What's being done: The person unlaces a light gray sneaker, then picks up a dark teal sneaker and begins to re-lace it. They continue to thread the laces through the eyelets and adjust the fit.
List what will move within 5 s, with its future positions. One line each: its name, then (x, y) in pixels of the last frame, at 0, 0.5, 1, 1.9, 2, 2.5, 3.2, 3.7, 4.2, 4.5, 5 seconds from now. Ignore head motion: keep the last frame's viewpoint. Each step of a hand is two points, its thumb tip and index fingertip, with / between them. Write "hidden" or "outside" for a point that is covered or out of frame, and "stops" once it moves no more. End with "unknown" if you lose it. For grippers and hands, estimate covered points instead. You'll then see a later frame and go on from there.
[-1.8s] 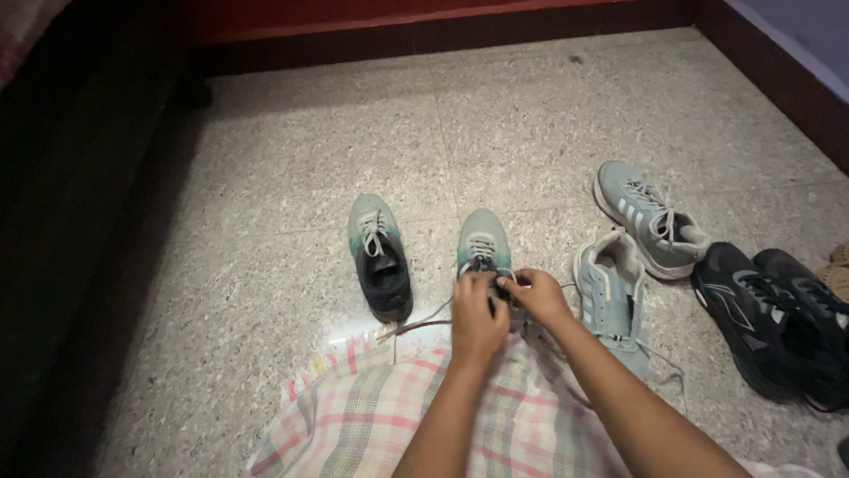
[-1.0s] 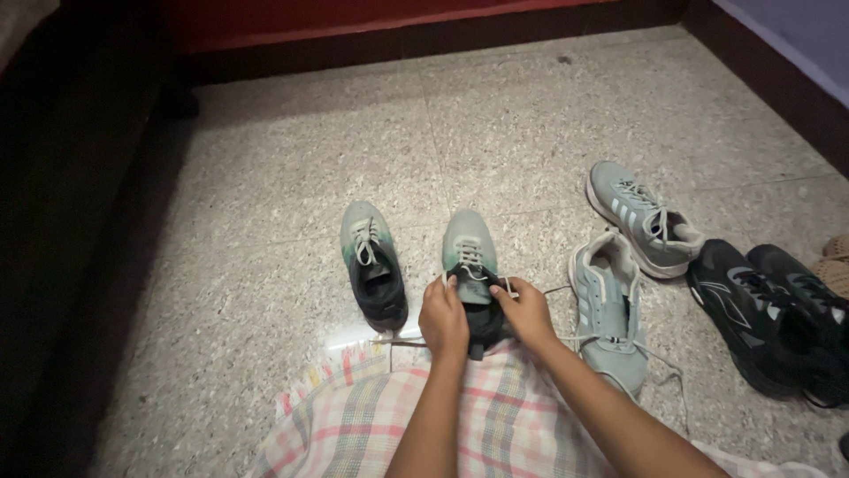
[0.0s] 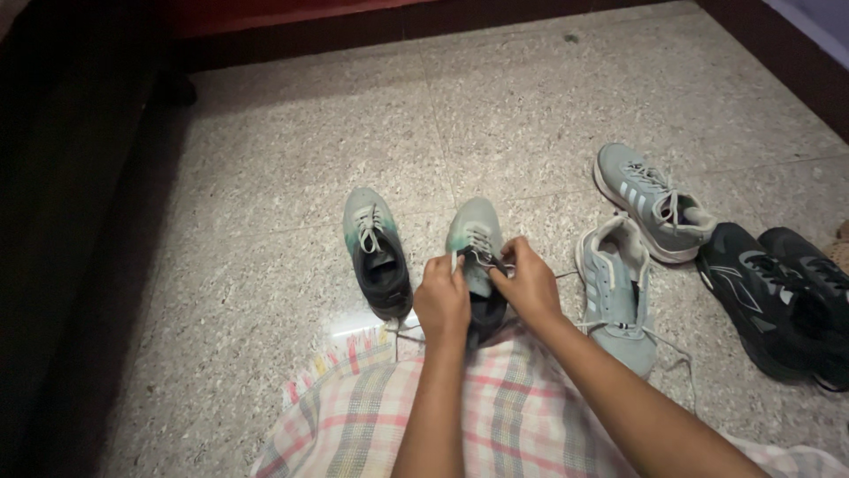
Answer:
gray, teal and black sneaker: (478, 263) (475, 278) (473, 264) (463, 266) (465, 262) (472, 247) stops
left hand: (460, 262)/(454, 257) (457, 262)/(451, 262) (454, 257)/(447, 253) (463, 262)/(470, 265) (461, 260)/(468, 261) (457, 254)/(465, 247) (446, 249)/(469, 243) stops
right hand: (494, 270)/(505, 255) (484, 287)/(477, 267) (484, 277)/(486, 264) (473, 297)/(472, 288) (478, 300)/(477, 292) (490, 316)/(490, 309) (478, 309)/(479, 251) (478, 311)/(476, 257) (475, 308)/(490, 231) (470, 303)/(487, 243) (470, 303)/(480, 257)

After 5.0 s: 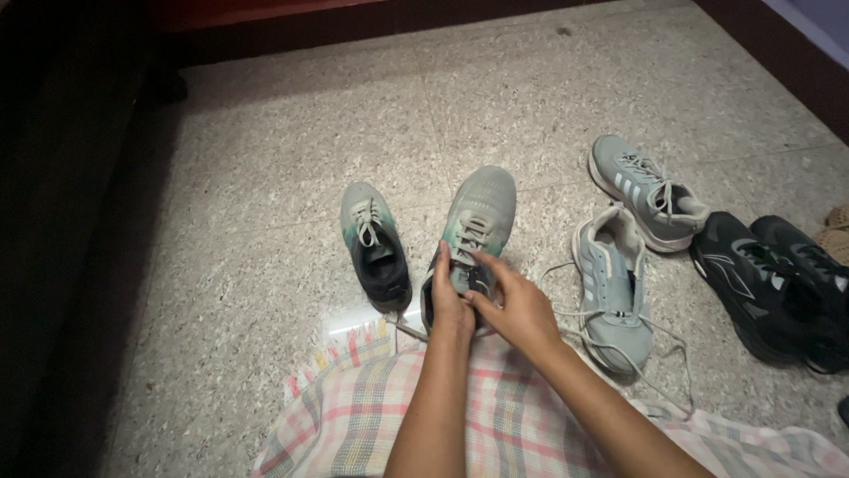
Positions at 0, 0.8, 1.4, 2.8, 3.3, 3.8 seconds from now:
gray, teal and black sneaker: (472, 243) (470, 243) (469, 240) (457, 238) (442, 229) (428, 242)
laced light gray sneaker with white stripes: (646, 194) (646, 194) (646, 194) (646, 194) (650, 211) (616, 181)
left hand: (440, 244)/(465, 237) (442, 246)/(462, 236) (434, 246)/(460, 238) (414, 243)/(438, 231) (401, 246)/(416, 250) (477, 263)/(460, 247)
right hand: (468, 298)/(477, 252) (484, 264)/(478, 226) (479, 292)/(469, 252) (631, 254)/(641, 240) (651, 267)/(678, 248) (615, 290)/(643, 263)

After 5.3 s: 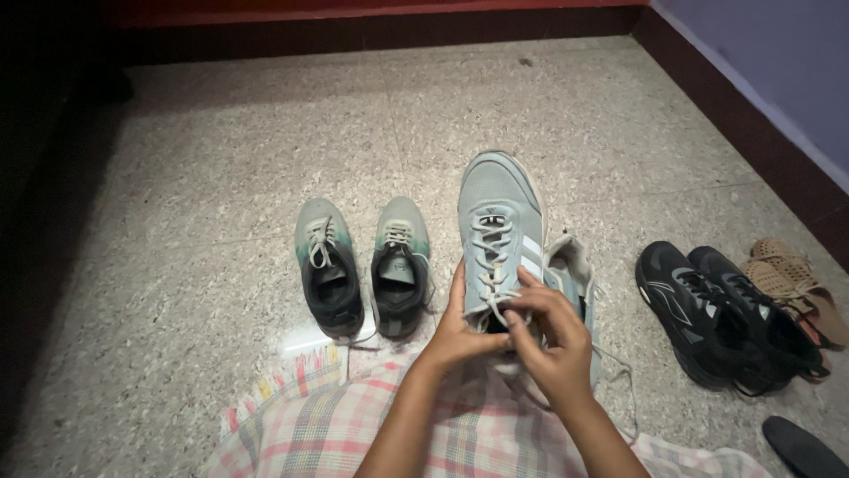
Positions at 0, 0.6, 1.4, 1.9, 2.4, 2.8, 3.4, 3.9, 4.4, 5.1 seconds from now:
gray, teal and black sneaker: (328, 267) (328, 267) (328, 267) (328, 267) (328, 267) (328, 267) (328, 267) (324, 256) (326, 255) (323, 224)
laced light gray sneaker with white stripes: (501, 252) (493, 258) (496, 256) (485, 256) (508, 251) (587, 191) (647, 182) (622, 224) (608, 218) (561, 207)
left hand: (509, 339)/(468, 256) (507, 321)/(458, 253) (508, 318)/(454, 248) (498, 313)/(445, 248) (466, 277)/(433, 250) (419, 261)/(412, 249) (318, 274)/(328, 270) (304, 271)/(322, 262) (288, 272)/(318, 255) (299, 264)/(335, 241)
right hand: (516, 317)/(518, 304) (517, 319)/(525, 285) (489, 328)/(498, 292) (501, 341)/(530, 299) (532, 294)/(534, 289) (599, 224)/(591, 226) (656, 226)/(656, 225) (654, 238)/(663, 233) (623, 267)/(638, 242) (546, 320)/(551, 299)

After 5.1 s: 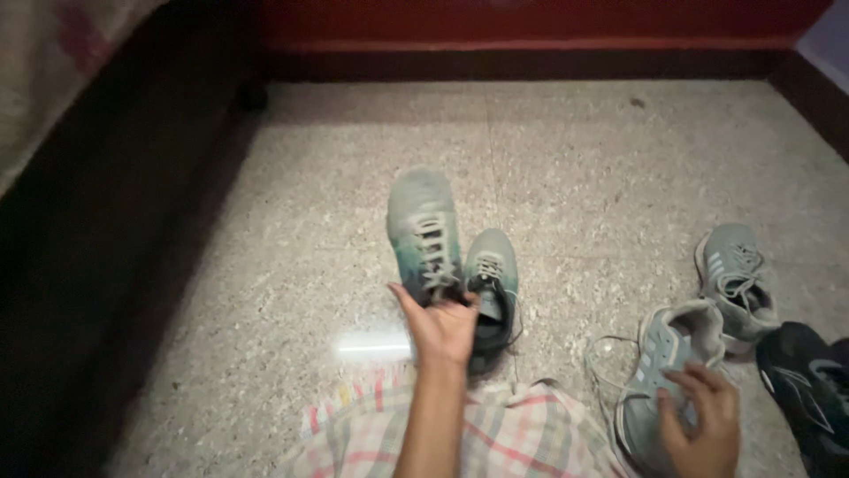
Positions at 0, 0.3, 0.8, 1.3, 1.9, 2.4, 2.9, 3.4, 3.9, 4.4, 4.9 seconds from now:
gray, teal and black sneaker: (427, 250) (493, 247) (517, 249) (520, 251) (523, 250) (522, 252) (514, 248) (517, 252) (524, 250) stops
left hand: (392, 283)/(430, 264) (453, 287)/(495, 273) (476, 284)/(528, 279) (477, 285)/(530, 271) (478, 286)/(528, 274) (477, 285)/(529, 276) (472, 283)/(523, 276) (472, 285)/(526, 280) (480, 287)/(529, 278) (479, 287)/(525, 279) (478, 286)/(521, 270)
right hand: (659, 391)/(668, 368) (563, 350)/(576, 317) (537, 337)/(541, 319) (519, 334)/(559, 240) (516, 344)/(546, 258) (517, 351)/(543, 268) (509, 360)/(524, 289) (492, 350)/(526, 271) (506, 334)/(541, 256) (516, 311)/(552, 245) (543, 318)/(600, 261)

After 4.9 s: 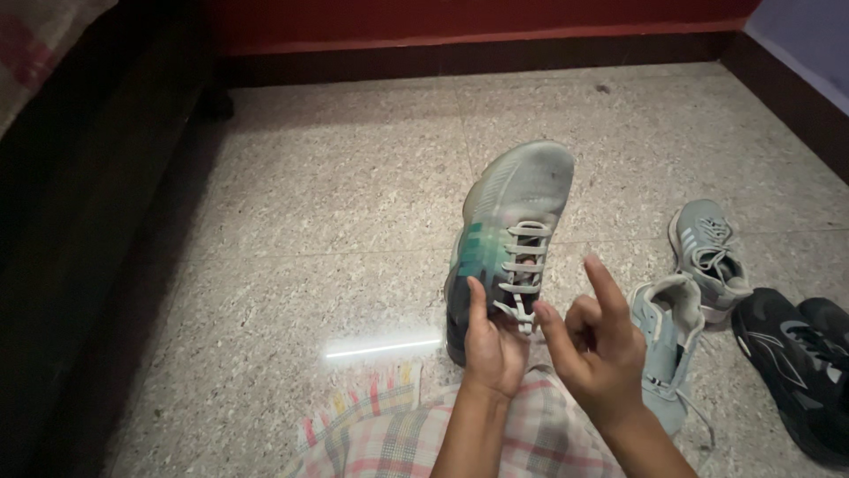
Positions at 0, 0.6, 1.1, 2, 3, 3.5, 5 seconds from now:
gray, teal and black sneaker: (512, 242) (514, 245) (511, 244) (524, 242) (535, 245) (535, 243) (548, 244)
left hand: (468, 281)/(509, 263) (468, 281)/(512, 267) (468, 279)/(512, 268) (474, 280)/(518, 273) (466, 283)/(521, 273) (469, 284)/(521, 272) (473, 280)/(539, 280)
right hand: (535, 306)/(587, 247) (539, 306)/(544, 259) (565, 288)/(559, 256) (541, 299)/(538, 275) (567, 272)/(560, 239) (550, 282)/(550, 248) (570, 326)/(562, 305)

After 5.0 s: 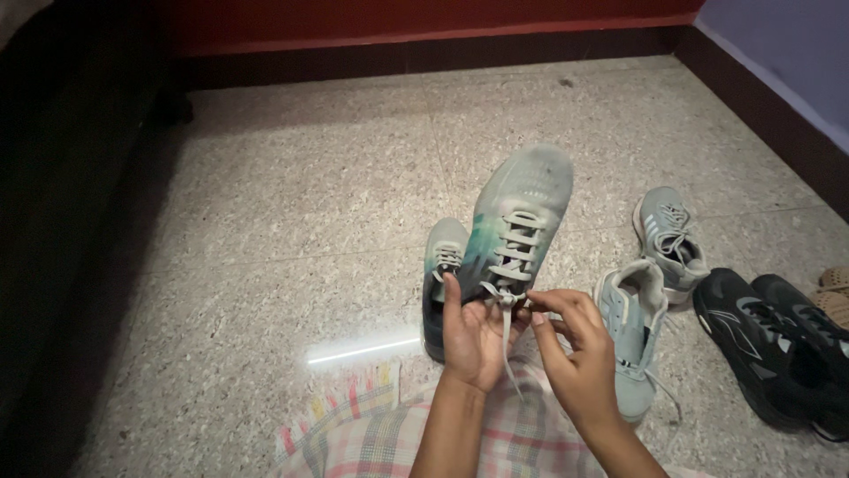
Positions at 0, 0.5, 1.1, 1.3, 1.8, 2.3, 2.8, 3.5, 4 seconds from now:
gray, teal and black sneaker: (515, 235) (518, 235) (519, 240) (517, 240) (524, 242) (515, 239) (511, 234) (509, 232) (483, 247)
left hand: (442, 275)/(507, 271) (445, 273)/(505, 268) (458, 276)/(498, 263) (458, 276)/(497, 264) (465, 278)/(505, 266) (459, 277)/(500, 265) (455, 275)/(497, 264) (456, 274)/(497, 267) (449, 273)/(501, 255)
right hand: (538, 315)/(530, 295) (534, 317)/(528, 297) (553, 268)/(552, 243) (551, 270)/(551, 244) (546, 288)/(521, 247) (550, 301)/(534, 265) (543, 319)/(527, 284) (521, 327)/(523, 293) (534, 270)/(526, 277)

